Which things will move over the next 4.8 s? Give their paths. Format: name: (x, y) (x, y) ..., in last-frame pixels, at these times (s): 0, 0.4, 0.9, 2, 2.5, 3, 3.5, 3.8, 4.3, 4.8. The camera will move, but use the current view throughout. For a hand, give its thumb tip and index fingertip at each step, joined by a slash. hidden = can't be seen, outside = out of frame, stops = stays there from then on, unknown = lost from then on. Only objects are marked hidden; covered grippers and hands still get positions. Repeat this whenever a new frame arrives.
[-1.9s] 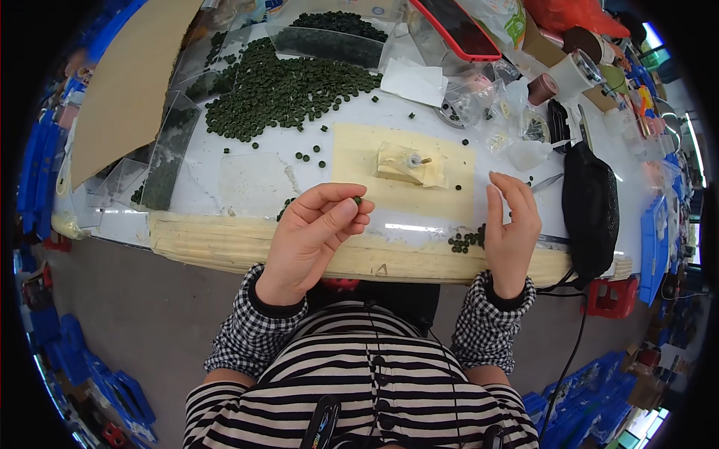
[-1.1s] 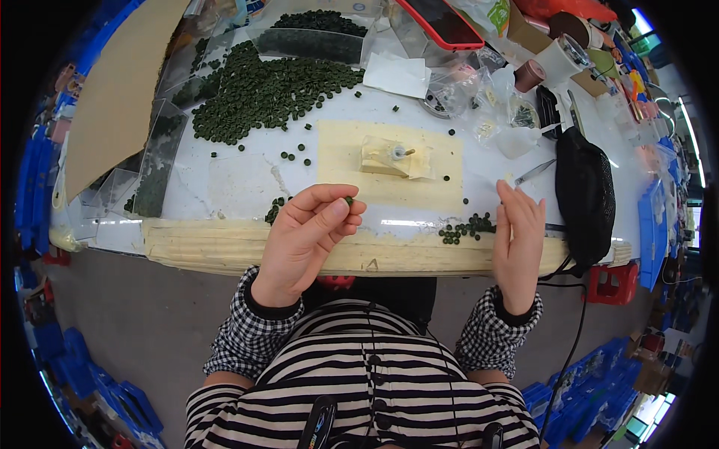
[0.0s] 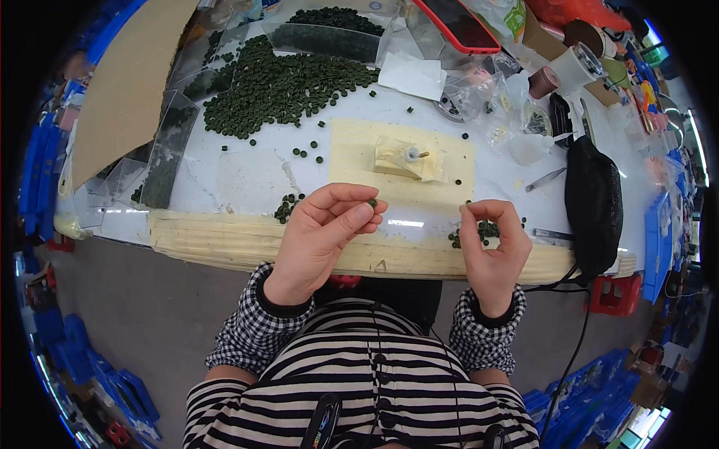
small dark green bead: (372, 203) (381, 208) (392, 212) stops
small dark green bead cap: (467, 203) (400, 204) (399, 208) (390, 209) stops
left hand: (362, 208)/(370, 191) (372, 216)/(378, 198) (383, 223)/(386, 204) (377, 222)/(381, 198) (378, 223)/(384, 206) stops
right hand: (466, 213)/(473, 211) (407, 218)/(406, 203) (402, 221)/(403, 208) (404, 230)/(398, 206) (398, 236)/(395, 211) stops

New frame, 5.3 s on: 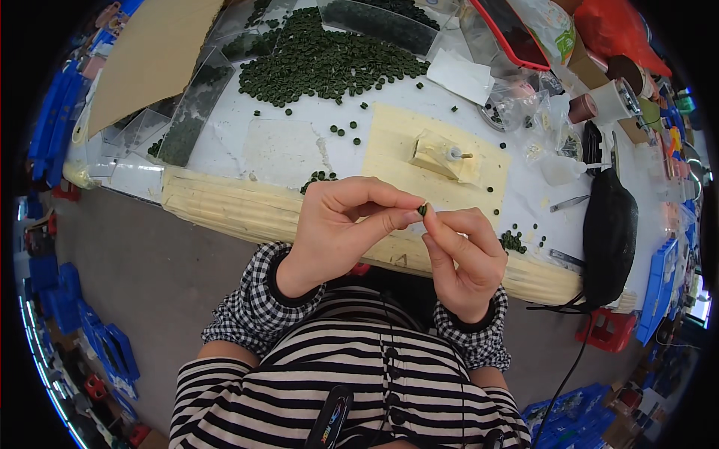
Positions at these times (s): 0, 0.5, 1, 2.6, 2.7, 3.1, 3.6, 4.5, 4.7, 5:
small dark green bead: (421, 210) (419, 209) (418, 207) (412, 205) (412, 205) (412, 204) (402, 189) hidden hidden hidden
small dark green bead cap: (425, 209) (422, 208) (422, 206) (416, 203) (416, 203) (416, 203) (404, 189) hidden hidden hidden
left hand: (406, 218)/(416, 201) (406, 217)/(416, 200) (405, 215)/(414, 197) (398, 215)/(407, 197) (396, 215)/(408, 197) (401, 212)/(411, 196) (385, 195)/(397, 178) (334, 171)/(334, 164) (385, 191)/(388, 180) (392, 192)/(396, 170)

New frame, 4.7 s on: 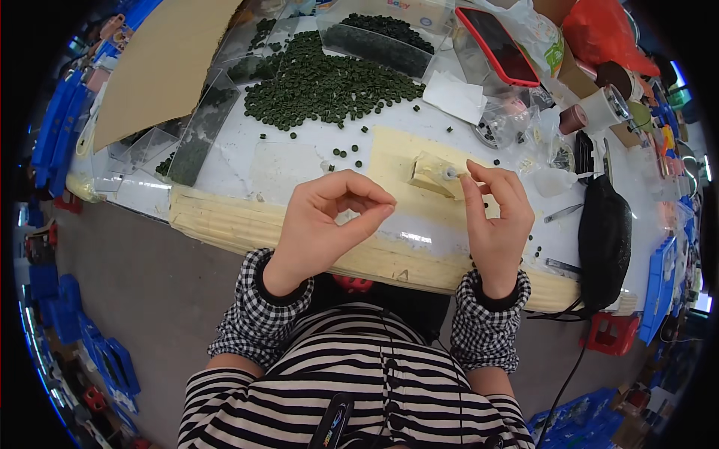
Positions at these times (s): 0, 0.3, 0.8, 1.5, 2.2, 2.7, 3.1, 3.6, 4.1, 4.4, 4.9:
small dark green bead: hidden (396, 203) (402, 204) (416, 216) (417, 218) (416, 218) (401, 210) (404, 207) (419, 225) stops
small dark green bead cap: hidden hidden hidden hidden hidden hidden hidden hidden (469, 225) (435, 224) (429, 221)
thin needle applicator with tan handle: (461, 175) (459, 186) (454, 209) (445, 214) (448, 214) (465, 211) (463, 192) (461, 173) stops
left hand: (386, 211)/(389, 200) (393, 211)/(395, 191) (398, 214)/(408, 185) (405, 219)/(414, 202) (406, 224)/(416, 211) (405, 225)/(410, 210) (391, 216)/(397, 200) (394, 212)/(399, 197) (408, 228)/(414, 214) (411, 238)/(417, 220) (412, 235)/(417, 218)
right hand: (468, 182)/(473, 169) (461, 182)/(465, 170) (470, 206)/(472, 200) (471, 206)/(458, 201) (472, 206)/(459, 200) (484, 200)/(475, 196) (461, 174)/(471, 167) (514, 239)/(519, 236) (473, 233)/(479, 230) (435, 232)/(443, 227) (431, 231)/(436, 223)

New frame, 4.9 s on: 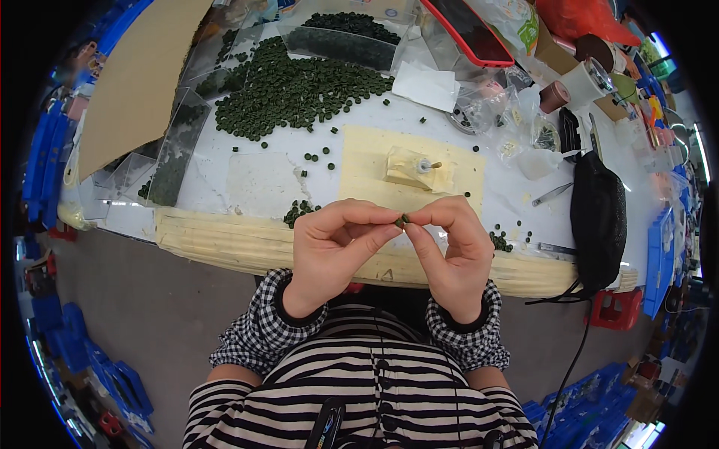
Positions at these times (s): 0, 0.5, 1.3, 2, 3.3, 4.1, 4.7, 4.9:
right hand: (409, 228)/(413, 220) (408, 228)/(413, 221) (408, 238)/(405, 214) (403, 244)/(401, 216) (403, 247)/(399, 221) stops

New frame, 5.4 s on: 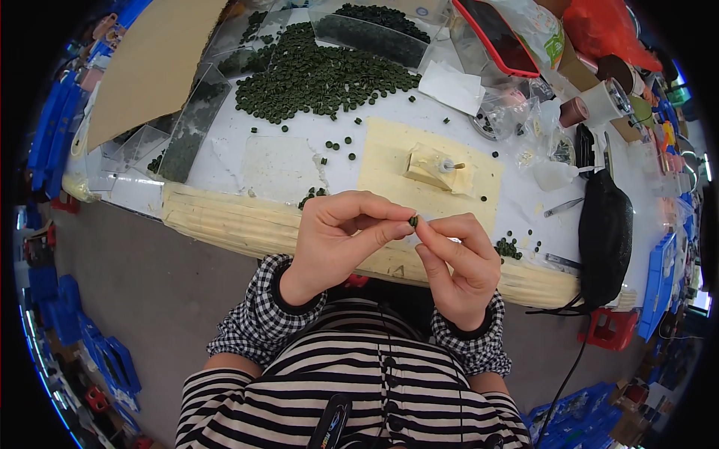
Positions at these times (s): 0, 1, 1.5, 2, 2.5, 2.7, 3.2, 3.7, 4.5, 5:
thin needle applicator with tan handle: (457, 166) (457, 166) (457, 166) (457, 166) (457, 166) (457, 166) (457, 166) (457, 166) (492, 193) (441, 221)

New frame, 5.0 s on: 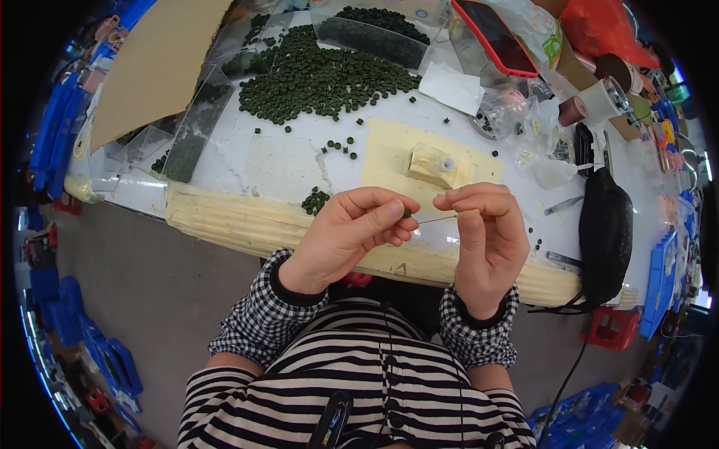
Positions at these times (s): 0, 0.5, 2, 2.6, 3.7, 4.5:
small dark green bead cap: hidden hidden hidden hidden (501, 211) (438, 210)
thin needle applicator with tan handle: (443, 218) (433, 218) (457, 166) stops
left hand: (392, 203)/(412, 208) (394, 208)/(411, 214) (386, 206)/(398, 194) (385, 207)/(401, 195) (396, 215)/(404, 203) (405, 221)/(412, 210)
right hand: (455, 212)/(458, 204) (446, 213)/(447, 205) (515, 237)/(521, 235) (523, 221)/(527, 219) (504, 219)/(509, 217) (440, 217)/(445, 208)

